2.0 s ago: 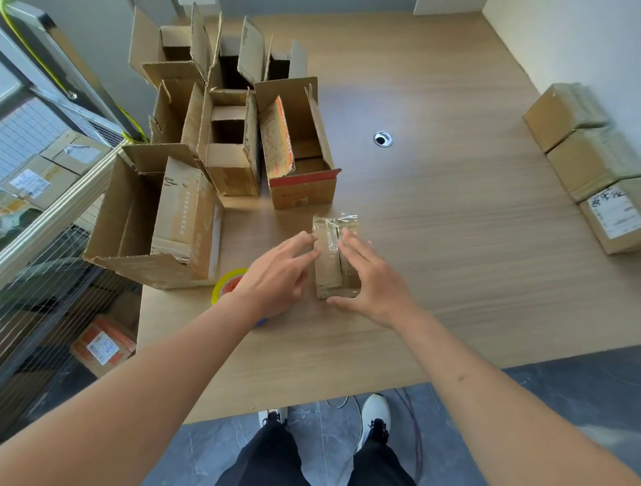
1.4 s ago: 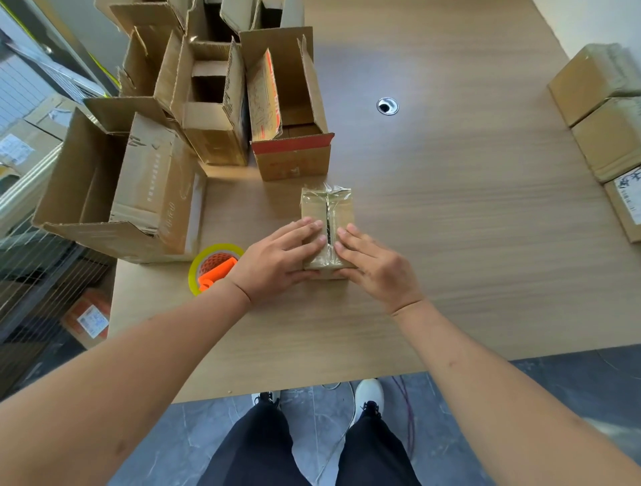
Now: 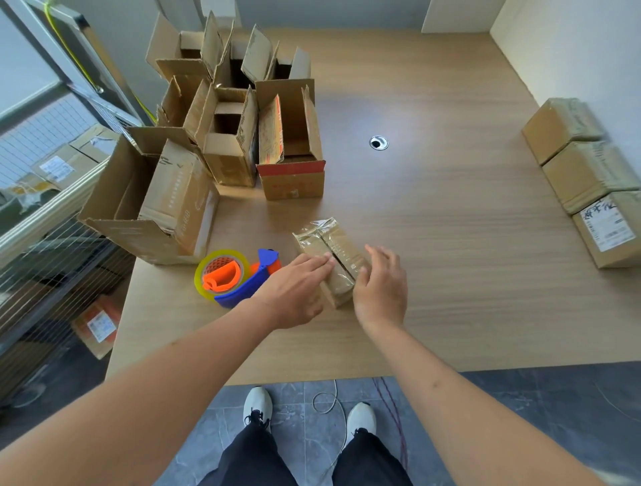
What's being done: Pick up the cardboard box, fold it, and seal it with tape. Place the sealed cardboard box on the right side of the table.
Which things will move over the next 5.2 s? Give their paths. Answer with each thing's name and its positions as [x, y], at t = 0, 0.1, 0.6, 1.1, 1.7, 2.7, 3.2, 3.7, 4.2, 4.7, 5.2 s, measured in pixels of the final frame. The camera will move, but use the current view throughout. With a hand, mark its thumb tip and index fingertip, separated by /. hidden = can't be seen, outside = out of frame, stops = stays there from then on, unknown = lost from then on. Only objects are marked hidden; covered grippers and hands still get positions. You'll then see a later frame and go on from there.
small taped cardboard box: [332, 260] [332, 263] [338, 261] [328, 263] [319, 257] [317, 257] [321, 259] [323, 261] [322, 263] [321, 264] [332, 233]
left hand: [318, 299]/[333, 258] [313, 299]/[337, 264] [309, 272]/[329, 256] [301, 287]/[316, 277] [305, 294]/[305, 271] [302, 292]/[307, 270] [302, 293]/[312, 268] [280, 286]/[317, 262] [284, 271]/[313, 240] [280, 269]/[313, 240] [293, 216]/[302, 182]
right hand: [362, 269]/[366, 249] [348, 270]/[358, 257] [372, 276]/[345, 248] [336, 272]/[339, 237] [323, 292]/[323, 265] [339, 289]/[344, 241] [308, 295]/[336, 252] [300, 297]/[334, 255] [295, 309]/[333, 256] [299, 284]/[332, 238] [308, 243]/[341, 194]

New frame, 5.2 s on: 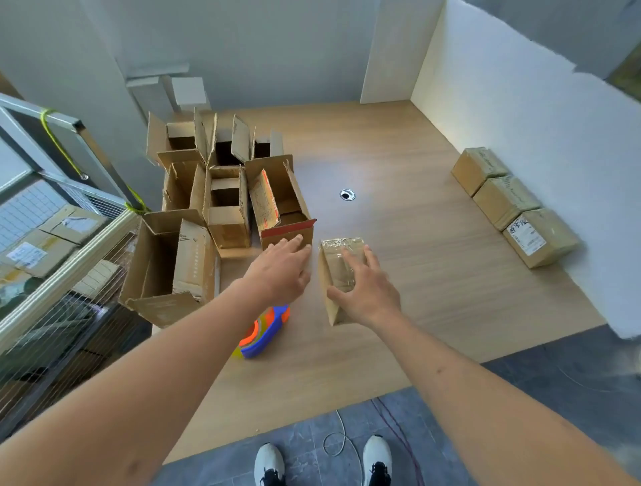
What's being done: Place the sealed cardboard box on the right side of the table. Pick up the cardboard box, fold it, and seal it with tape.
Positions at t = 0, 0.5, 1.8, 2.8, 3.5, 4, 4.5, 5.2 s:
small taped cardboard box: [343, 278] [417, 232] [503, 169] [446, 175] [453, 172] stops
left hand: [309, 269]/[309, 241] [392, 222]/[387, 194] [500, 141]/[487, 130] [444, 159]/[435, 152] [449, 153]/[440, 150] [488, 142]/[468, 142] [505, 187]/[473, 183] [247, 312]/[236, 304]
right hand: [327, 288]/[342, 247] [418, 243]/[436, 200] [531, 152]/[534, 130] [456, 165]/[461, 150] [467, 152]/[464, 150] [512, 134]/[498, 137] [529, 170]/[500, 175] [281, 292]/[285, 290]

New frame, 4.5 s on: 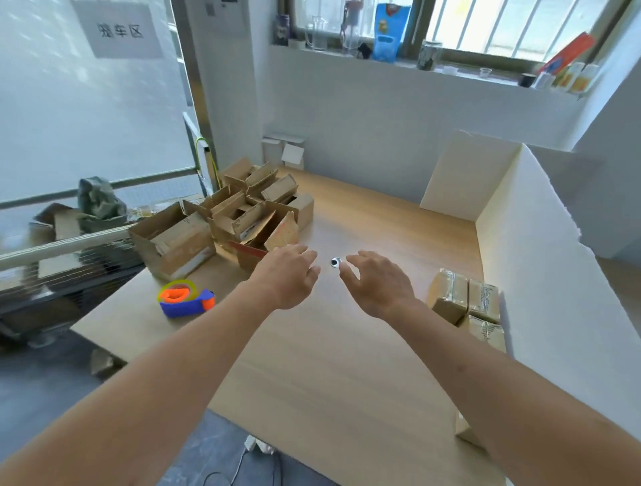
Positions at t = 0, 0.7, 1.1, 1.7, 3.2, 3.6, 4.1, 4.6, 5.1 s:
larger cardboard box with white print: [174, 240] [174, 240] [174, 240] [184, 240] [213, 251] [249, 301] [234, 320] stops
left hand: [317, 264]/[313, 256] [113, 237]/[123, 237] [120, 221]/[129, 214] [143, 229]/[148, 231] [171, 233]/[175, 233] [206, 291]/[206, 291] [197, 318]/[198, 319] [206, 315]/[207, 292] [203, 304]/[219, 288]
right hand: [344, 263]/[348, 265] [133, 237]/[150, 247] [132, 224]/[145, 235] [149, 229]/[162, 229] [216, 257]/[222, 229] [264, 304]/[265, 274] [262, 310]/[255, 296] [242, 309]/[257, 295] [233, 320]/[250, 311]

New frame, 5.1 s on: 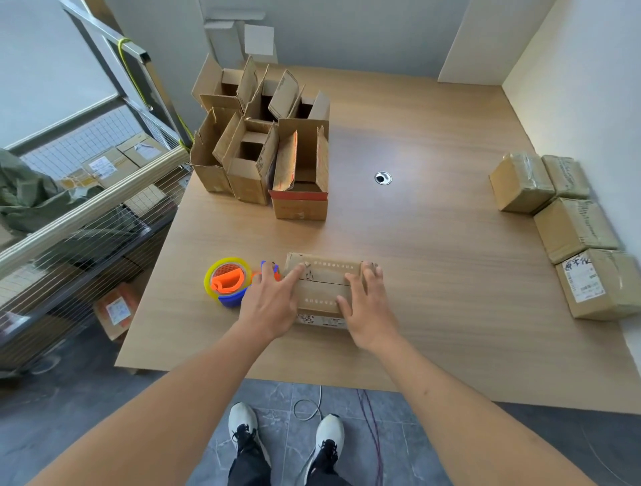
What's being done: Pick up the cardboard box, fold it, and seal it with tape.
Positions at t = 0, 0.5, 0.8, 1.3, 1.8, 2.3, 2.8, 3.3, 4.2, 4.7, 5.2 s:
larger cardboard box with white print: [324, 290] [322, 287] [319, 286] [280, 289] [272, 296] [276, 296] [276, 296] [276, 296] [276, 296] [274, 295] [267, 297]
blue and orange tape dispenser: [235, 282] [241, 273] [240, 276] [224, 249] [245, 274] [244, 273] [241, 281] [241, 284] [243, 284] [239, 283] [244, 285]
left hand: [293, 287]/[299, 260] [247, 296]/[250, 254] [247, 295]/[246, 252] [224, 274]/[221, 229] [226, 295]/[262, 273] [226, 299]/[262, 275] [244, 300]/[262, 272] [240, 300]/[260, 275] [243, 299]/[264, 276] [242, 299]/[265, 276] [246, 290]/[271, 271]
right hand: [341, 293]/[348, 274] [342, 295]/[345, 279] [337, 294]/[341, 278] [299, 293]/[300, 276] [298, 296]/[302, 273] [292, 282]/[284, 274] [293, 283]/[289, 281] [348, 301]/[347, 305] [314, 297]/[336, 286] [321, 287]/[327, 286] [313, 279]/[321, 266]

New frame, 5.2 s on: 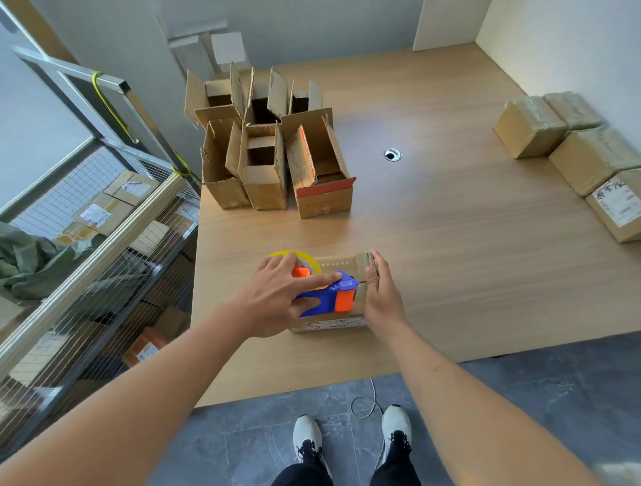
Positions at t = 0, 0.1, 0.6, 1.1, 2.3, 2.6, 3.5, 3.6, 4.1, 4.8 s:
larger cardboard box with white print: [333, 295] [327, 294] [323, 291] [330, 284] [333, 279] [334, 279] [329, 276] [328, 276] [327, 274] [332, 278]
blue and orange tape dispenser: [314, 287] [315, 287] [229, 291] [245, 305] [245, 348] [237, 322] [253, 281] [256, 279] [257, 283] [275, 288]
left hand: [318, 291]/[338, 265] [315, 281]/[338, 257] [234, 280]/[256, 269] [250, 292]/[266, 282] [255, 316]/[272, 308] [240, 304]/[255, 288] [251, 280]/[259, 244] [255, 277]/[262, 241] [255, 285]/[264, 245] [261, 304]/[286, 257]
right hand: [372, 265]/[373, 251] [371, 264]/[372, 250] [366, 258]/[368, 247] [371, 253]/[371, 246] [304, 277]/[339, 243] [287, 290]/[340, 241] [311, 324]/[331, 250] [316, 324]/[327, 253] [329, 326]/[325, 246] [311, 270]/[302, 270]

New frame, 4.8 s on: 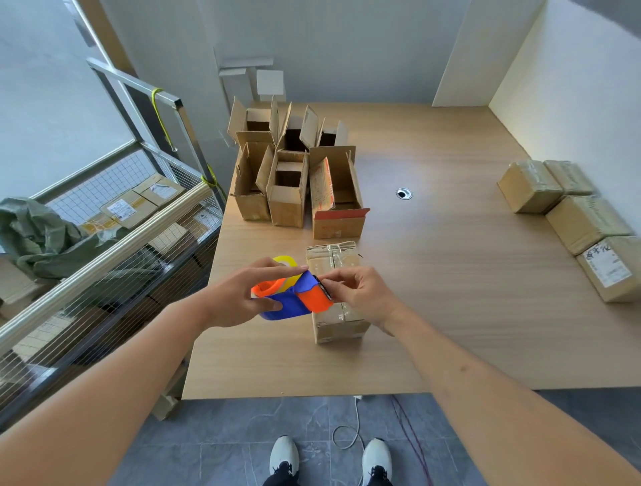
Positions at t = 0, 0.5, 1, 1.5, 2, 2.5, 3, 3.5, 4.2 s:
blue and orange tape dispenser: [290, 292] [300, 301] [309, 328] [274, 337] [274, 336] [285, 331] [272, 337] [279, 340] [260, 307]
left hand: [276, 305]/[305, 266] [287, 312]/[316, 271] [303, 320]/[326, 294] [273, 325]/[297, 304] [276, 322]/[298, 307] [286, 319]/[306, 304] [266, 330]/[287, 311] [281, 322]/[293, 313] [259, 300]/[270, 274]
right hand: [323, 281]/[316, 280] [332, 283]/[327, 276] [349, 307]/[349, 306] [374, 312]/[377, 311] [374, 312]/[375, 309] [348, 300]/[347, 276] [328, 323]/[325, 289] [325, 321]/[321, 288] [322, 328]/[319, 293]

